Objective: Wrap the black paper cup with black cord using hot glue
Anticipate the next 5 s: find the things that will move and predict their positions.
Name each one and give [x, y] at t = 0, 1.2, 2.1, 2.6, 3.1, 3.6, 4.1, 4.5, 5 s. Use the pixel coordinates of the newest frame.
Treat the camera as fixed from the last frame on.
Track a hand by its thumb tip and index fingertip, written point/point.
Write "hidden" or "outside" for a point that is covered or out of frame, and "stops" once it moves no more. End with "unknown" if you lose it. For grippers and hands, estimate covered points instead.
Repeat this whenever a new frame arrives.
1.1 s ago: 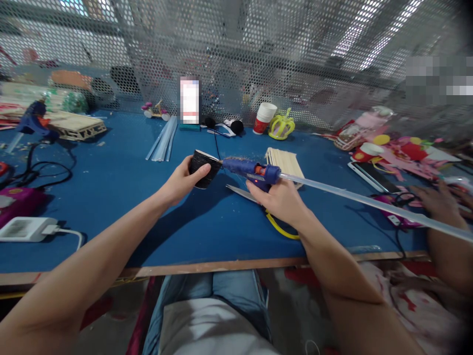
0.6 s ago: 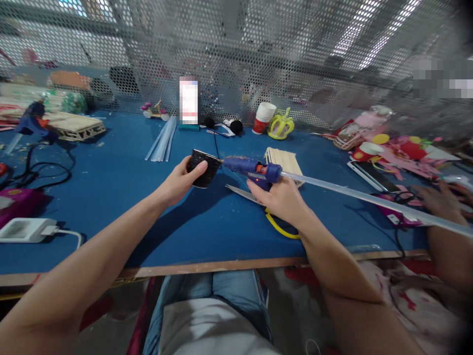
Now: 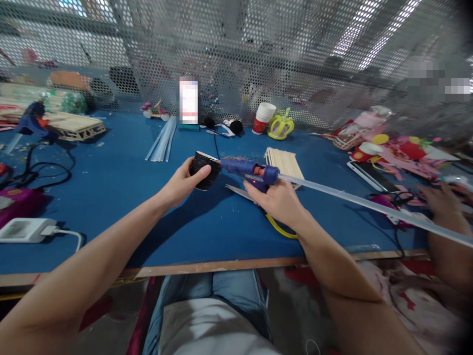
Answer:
black cord-wrapped paper cup: [205, 170] [202, 165] [214, 173] [216, 182] [217, 183] [214, 181] [215, 179] [216, 177] [214, 181]
blue hot glue gun: [251, 172] [276, 153] [282, 160] stops
left hand: [211, 166]/[208, 162] [206, 160]/[205, 156] [217, 179]/[213, 160] [221, 189]/[220, 171] [224, 185]/[221, 175] [224, 180]/[218, 177] [221, 176]/[217, 172] stops
right hand: [247, 183]/[245, 182] [266, 166]/[268, 171] [253, 162]/[251, 165] [233, 182]/[232, 186] [238, 179]/[236, 185] [235, 176]/[234, 184] [237, 178]/[231, 178] [233, 177]/[233, 180] [227, 184]/[228, 189]

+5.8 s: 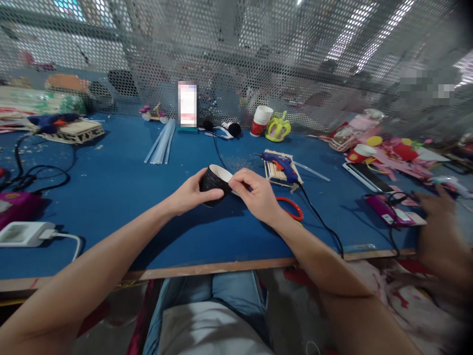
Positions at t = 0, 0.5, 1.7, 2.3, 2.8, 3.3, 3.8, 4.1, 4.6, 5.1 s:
black cord-wrapped paper cup: [215, 184] [216, 183] [215, 182] [216, 186] [218, 189] [217, 189] [217, 198] [216, 196] [220, 192] [217, 189]
left hand: [223, 189]/[222, 177] [229, 199]/[218, 170] [223, 200]/[218, 169] [220, 198]/[220, 171] [222, 204]/[223, 174] [225, 204]/[220, 167] [218, 185]/[222, 184] [216, 187]/[218, 189] [212, 188]/[215, 191] [223, 202]/[217, 185]
right hand: [231, 182]/[231, 189] [225, 189]/[227, 194] [221, 199]/[229, 200] [223, 188]/[234, 196] [227, 181]/[235, 195] [227, 189]/[230, 192] [227, 192]/[231, 195] [223, 202]/[226, 197] [228, 195]/[226, 194] [225, 194]/[221, 187]

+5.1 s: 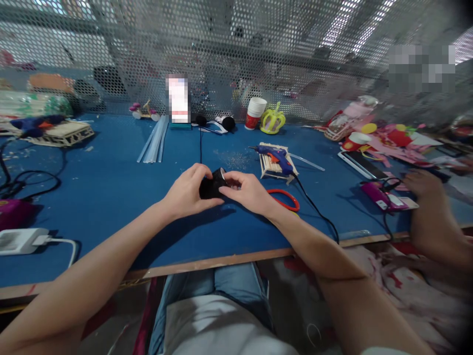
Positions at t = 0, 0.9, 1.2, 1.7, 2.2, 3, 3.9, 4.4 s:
black cord-wrapped paper cup: [212, 185] [211, 178] [205, 173] [200, 169] stops
blue hot glue gun: [275, 157] [275, 145] [261, 151] [253, 165] [251, 165] [253, 167] [254, 162] [257, 162]
left hand: [219, 198]/[212, 181] [208, 188]/[214, 170] [205, 184]/[210, 164] [200, 180]/[205, 161] stops
right hand: [220, 190]/[216, 183] [277, 158]/[283, 148] [257, 164]/[259, 169] [248, 176]/[259, 183] [248, 176]/[254, 182] [249, 178]/[255, 182] [250, 173]/[260, 180] [250, 173]/[259, 180]

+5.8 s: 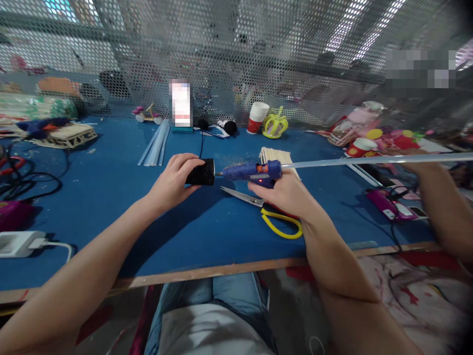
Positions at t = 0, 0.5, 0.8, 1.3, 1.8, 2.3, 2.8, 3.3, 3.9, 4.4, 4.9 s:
black cord-wrapped paper cup: [200, 172] [201, 172] [202, 172] [211, 183] [224, 197] [225, 200] [225, 201] [224, 204] [223, 207] [221, 207] [219, 206]
blue hot glue gun: [255, 173] [271, 149] [273, 156] [278, 162] stops
left hand: [199, 183]/[205, 164] [200, 183]/[205, 164] [200, 183]/[205, 164] [217, 196]/[209, 172] [215, 195]/[212, 196] [210, 188]/[211, 186] [210, 188]/[210, 190] [211, 192]/[210, 194] [213, 196]/[207, 196] stops
right hand: [250, 185]/[259, 190] [272, 154]/[281, 166] [273, 158]/[282, 165] [220, 188]/[221, 183] [232, 199]/[228, 196] [235, 201]/[229, 198] [237, 201]/[231, 197] [238, 204]/[230, 201] [234, 205]/[229, 201] [228, 197]/[227, 202] [222, 200]/[223, 202]

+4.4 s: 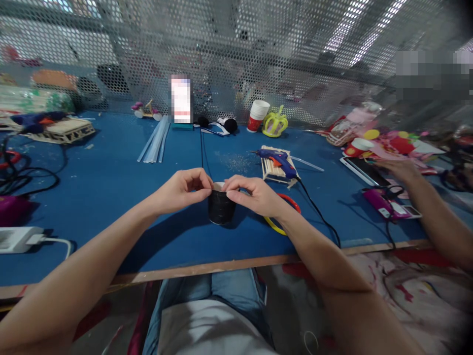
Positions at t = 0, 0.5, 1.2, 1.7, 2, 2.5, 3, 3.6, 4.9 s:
black cord-wrapped paper cup: [222, 204] [220, 203] [214, 194] [216, 196] [216, 196] [216, 196] [214, 197] [217, 190] [220, 188]
left hand: [213, 192]/[208, 192] [213, 193]/[209, 195] [204, 188]/[202, 189] [207, 191]/[205, 192] [208, 189]/[206, 191] [208, 190]/[207, 191] [210, 190]/[210, 190] [226, 205]/[215, 181] [221, 193]/[219, 179]
right hand: [229, 194]/[228, 199] [222, 197]/[223, 199] [240, 170]/[238, 178] [238, 170]/[235, 183] [229, 174]/[229, 179] [237, 167]/[239, 170] [215, 186]/[221, 191] [226, 175]/[227, 182] [238, 170]/[237, 170]

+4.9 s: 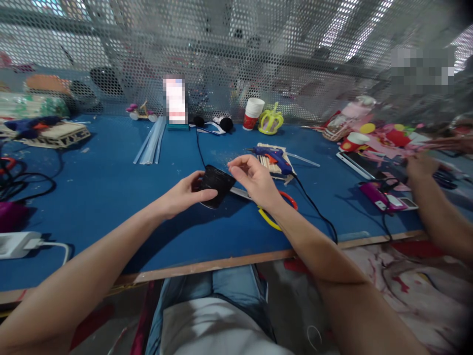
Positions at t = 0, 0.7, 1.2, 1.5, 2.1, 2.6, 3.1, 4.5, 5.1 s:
black cord-wrapped paper cup: [216, 186] [211, 183] [211, 175] [210, 178] [187, 159] [201, 182] [188, 160] [182, 155] [199, 173]
scissors with red and yellow handles: [264, 204] [264, 204] [264, 204] [264, 204] [264, 204] [264, 204] [264, 204] [243, 187] [242, 188]
left hand: [217, 191]/[215, 178] [220, 199]/[210, 170] [215, 192]/[208, 170] [213, 197]/[209, 167] [183, 161]/[195, 155] [193, 175]/[214, 179] [193, 176]/[189, 143] [194, 177]/[179, 139] [205, 196]/[199, 157]
right hand: [233, 168]/[232, 168] [221, 178]/[226, 184] [246, 154]/[243, 170] [225, 172]/[234, 189] [251, 155]/[250, 162] [219, 187]/[223, 164] [265, 193]/[255, 182] [246, 186]/[230, 189] [236, 194]/[227, 187]

